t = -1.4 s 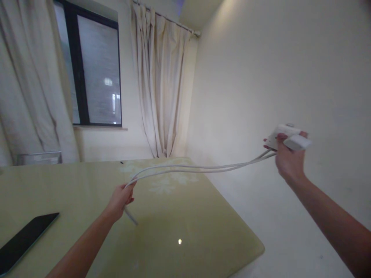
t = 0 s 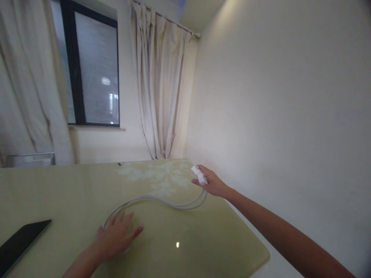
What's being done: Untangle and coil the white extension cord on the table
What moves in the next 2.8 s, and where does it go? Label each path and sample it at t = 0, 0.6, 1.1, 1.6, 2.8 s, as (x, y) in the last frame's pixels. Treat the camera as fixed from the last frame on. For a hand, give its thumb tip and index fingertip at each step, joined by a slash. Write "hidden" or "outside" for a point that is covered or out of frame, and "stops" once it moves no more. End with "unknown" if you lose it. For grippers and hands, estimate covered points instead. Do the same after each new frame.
white extension cord with socket block and plug: (165, 203) (163, 196) (169, 204) (150, 200) (151, 218)
left hand: (140, 229)/(133, 215) (115, 220)/(123, 210) (160, 198)/(162, 189) (190, 180)/(190, 188) unknown
right hand: (192, 181)/(194, 172) (197, 172)/(199, 167) (194, 150)/(192, 156) (184, 175)/(178, 171) (201, 176)/(203, 177)

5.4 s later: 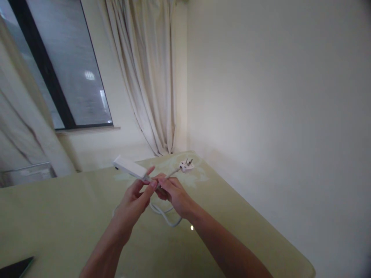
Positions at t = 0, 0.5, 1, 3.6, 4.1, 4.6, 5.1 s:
white extension cord with socket block and plug: (157, 193) (157, 181) (150, 183) (165, 183) (177, 203) (158, 194) (163, 208)
left hand: (159, 180)/(157, 178) (163, 184)/(155, 201) (146, 178)/(143, 190) unknown
right hand: (160, 175)/(158, 192) (164, 172)/(163, 168) (161, 185)/(153, 183) (285, 133)/(277, 137) (169, 170)/(169, 168) (151, 172)/(143, 182) (154, 167)/(152, 184)

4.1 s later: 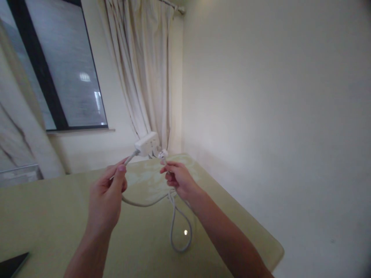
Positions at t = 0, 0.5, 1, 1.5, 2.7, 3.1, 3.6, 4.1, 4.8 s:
white extension cord with socket block and plug: (169, 196) (153, 189) (157, 201) (141, 187) (149, 208) (146, 215) (171, 223) (173, 227) (157, 206)
left hand: (126, 165)/(130, 162) (148, 172)/(142, 175) (151, 174)/(147, 172) (140, 170)/(137, 172) (132, 170)/(134, 174) (114, 173)/(115, 174) (102, 177)/(103, 178) (105, 167)/(110, 164) (151, 173)/(144, 170)
right hand: (163, 168)/(163, 166) (147, 169)/(139, 178) (149, 165)/(147, 180) (139, 192)/(141, 163) (145, 197)/(139, 196) (147, 215)/(142, 219) (204, 223)/(196, 228) (193, 165)/(192, 169) (148, 175)/(145, 179)

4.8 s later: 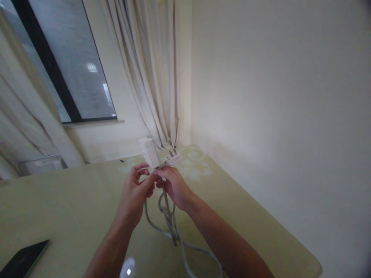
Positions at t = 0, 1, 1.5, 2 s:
white extension cord with socket block and plug: (167, 207) (158, 199) (158, 193) (142, 169)
left hand: (159, 170)/(151, 166) (152, 167)/(151, 167) (157, 170)/(153, 170) (154, 171)/(149, 171)
right hand: (156, 172)/(153, 177) (160, 160)/(156, 173) (156, 166)/(156, 171) (148, 187)/(141, 180)

